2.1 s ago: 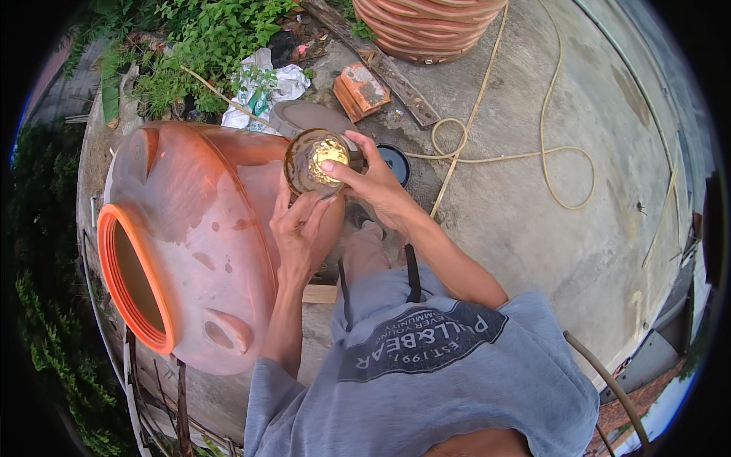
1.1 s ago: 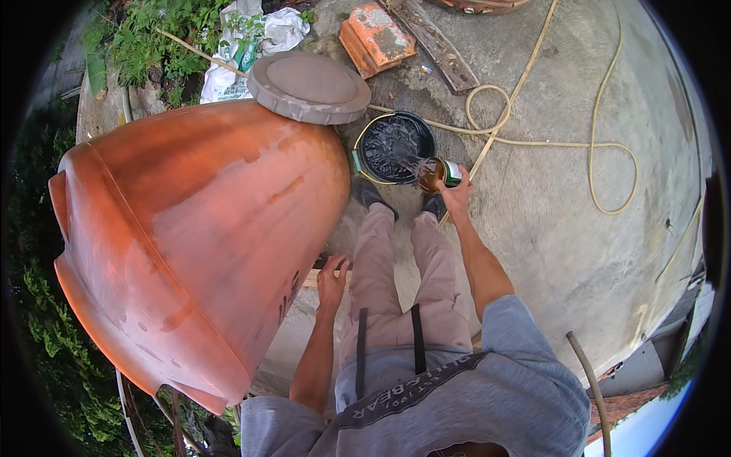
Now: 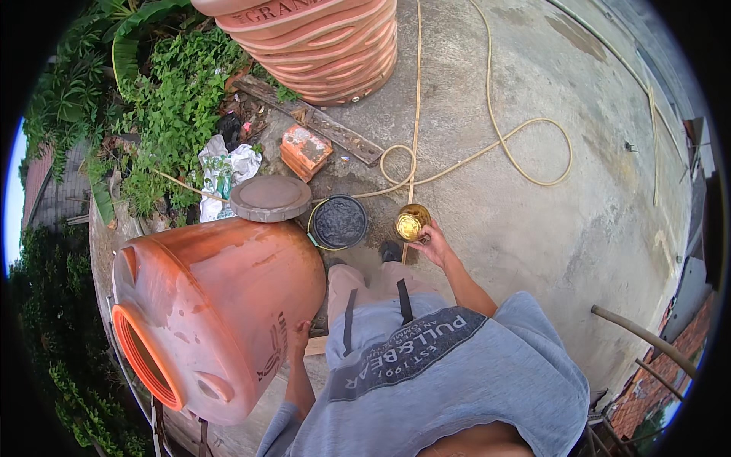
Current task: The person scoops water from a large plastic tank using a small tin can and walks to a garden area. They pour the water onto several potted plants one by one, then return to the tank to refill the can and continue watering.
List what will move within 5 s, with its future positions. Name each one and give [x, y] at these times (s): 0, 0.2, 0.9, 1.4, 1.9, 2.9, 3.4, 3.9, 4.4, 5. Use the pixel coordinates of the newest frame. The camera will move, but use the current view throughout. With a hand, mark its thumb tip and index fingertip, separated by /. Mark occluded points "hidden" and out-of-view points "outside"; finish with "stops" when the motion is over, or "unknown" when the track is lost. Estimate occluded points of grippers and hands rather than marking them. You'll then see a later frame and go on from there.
green tin can with gold interior: [413, 223] [451, 223] [526, 235] [560, 136] outside outside outside outside outside outside
left hand: [310, 322]/[308, 322] [317, 318]/[318, 319] [371, 167]/[372, 184] [496, 51]/[493, 58] outside outside outside outside outside outside
right hand: [421, 232]/[425, 217] [457, 233]/[460, 220] [530, 242]/[527, 239] [566, 140]/[564, 145] outside outside unknown

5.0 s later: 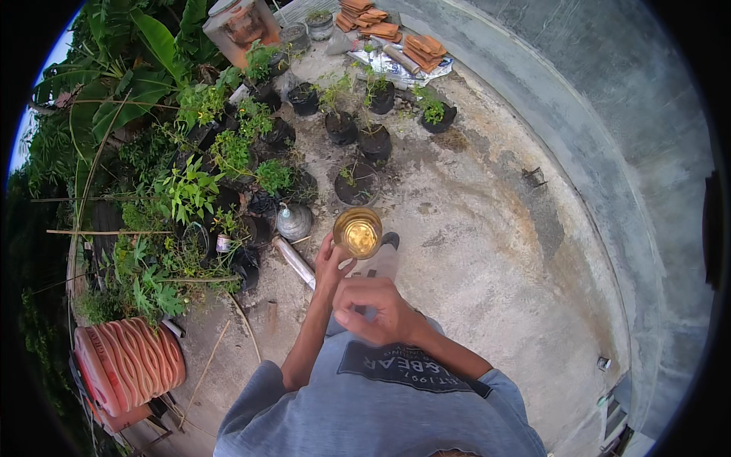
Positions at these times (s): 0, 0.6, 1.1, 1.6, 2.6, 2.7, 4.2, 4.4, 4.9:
green tin can with gold interior: [358, 233] [457, 116] [506, 78] [515, 51] outside outside [265, 25] [258, 31] [250, 39]
left hand: [345, 244]/[340, 230] [449, 120]/[438, 110] [504, 82]/[491, 76] [505, 43]/[498, 47] [432, 84]/[433, 87] [439, 91]/[440, 95] [318, 43]/[322, 49] [358, 32]/[364, 36] [320, 15]/[324, 20]
right hand: [339, 304]/[346, 306] [484, 97]/[483, 100] [520, 75]/[515, 82] [526, 50]/[519, 51] outside outside [267, 21]/[270, 20] [258, 27]/[261, 27] [251, 36]/[252, 34]

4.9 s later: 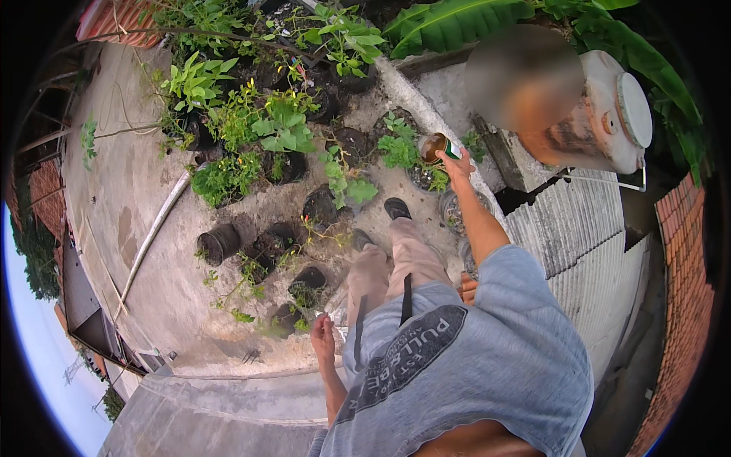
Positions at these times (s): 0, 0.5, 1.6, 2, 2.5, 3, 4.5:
green tin can with gold interior: [437, 149] [447, 146] [452, 139] [439, 133] [385, 132] [399, 141] [427, 163]
left hand: [327, 320]/[327, 316] [333, 327]/[333, 324] [336, 323]/[336, 320] [339, 323]/[338, 320] [347, 327]/[346, 324] [356, 333]/[356, 330] [358, 319]/[359, 315]
right hand: [436, 154]/[463, 150] [443, 150]/[469, 144] [447, 144]/[475, 136] [435, 139]/[464, 130] [383, 140]/[409, 117] [393, 145]/[422, 131] [421, 167]/[449, 155]

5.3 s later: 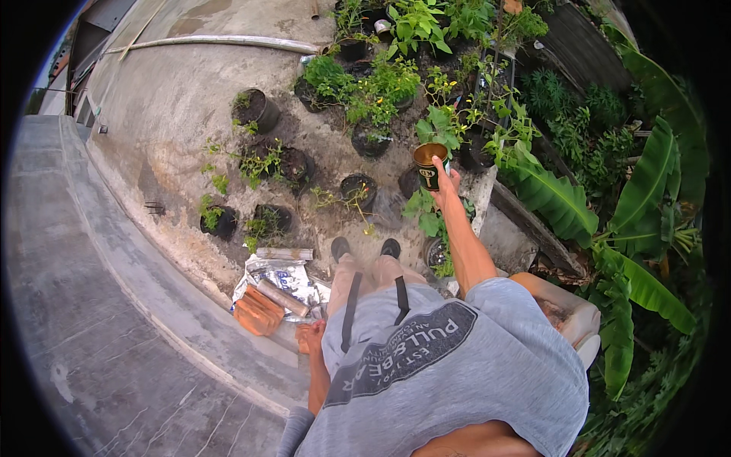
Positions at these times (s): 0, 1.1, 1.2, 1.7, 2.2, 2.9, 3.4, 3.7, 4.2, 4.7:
green tin can with gold interior: [432, 166] [449, 112] [445, 136] [416, 199] [391, 189] [454, 178] [479, 189] [481, 194] [501, 220] [507, 236]
left hand: [322, 320]/[322, 317] [327, 330]/[330, 328] [328, 330]/[331, 328] [324, 318]/[325, 316] [325, 337]/[328, 335] [322, 330]/[325, 329] [307, 317]/[314, 317] [313, 321]/[317, 320] [306, 316]/[316, 314] [301, 307]/[310, 305]
right hand: [433, 160]/[451, 171] [458, 106]/[456, 116] [454, 131]/[454, 139] [408, 207]/[437, 187] [382, 199]/[410, 174] [451, 183]/[478, 179] [471, 194]/[503, 187] [473, 197]/[504, 193] [494, 220]/[521, 224] [507, 232]/[518, 244]

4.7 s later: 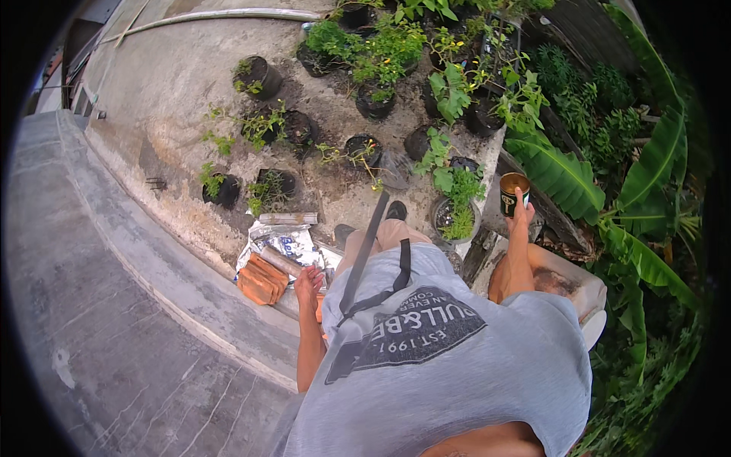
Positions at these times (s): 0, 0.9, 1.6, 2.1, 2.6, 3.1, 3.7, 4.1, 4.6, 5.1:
green tin can with gold interior: [514, 194] [369, 158] [281, 158] [217, 163] [195, 167] [192, 173] [185, 187] [184, 195] [181, 193] [176, 97]
left hand: [303, 267]/[313, 266] [296, 261]/[306, 261] [300, 309]/[303, 307] [305, 322]/[309, 318] [199, 315]/[206, 312] [190, 320]/[197, 322] [130, 262]/[135, 262] [115, 231]/[119, 231] [113, 189]/[116, 191] [122, 135]/[128, 139]
right hand: [514, 189]/[525, 203] [369, 160]/[396, 146] [275, 163]/[302, 138] [212, 175]/[224, 140] [194, 178]/[199, 152] [187, 181]/[198, 159] [182, 193]/[189, 180] [180, 200]/[188, 194] [178, 195]/[184, 187] [174, 106]/[174, 95]

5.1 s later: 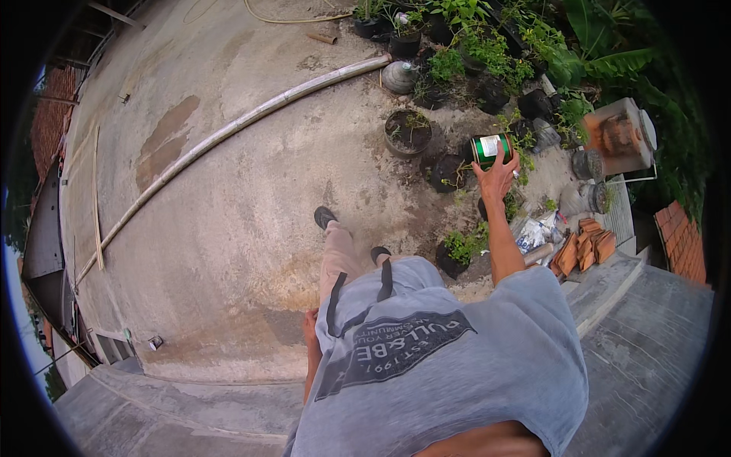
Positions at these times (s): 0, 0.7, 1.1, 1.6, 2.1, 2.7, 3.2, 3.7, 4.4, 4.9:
green tin can with gold interior: [491, 149] [444, 104] [381, 157] [270, 7] [216, 0] outside outside [253, 2] outside outside
left hand: [308, 308]/[317, 307] [223, 179]/[229, 184] [247, 201]/[250, 215] [205, 15]/[212, 18] outside outside outside [177, 19]/[177, 26] outside outside
right hand: [477, 166]/[500, 144] [427, 110]/[458, 102] [370, 152]/[392, 153] [262, 10]/[286, 3] [217, 2]/outside outside outside outside/[264, 2] outside outside

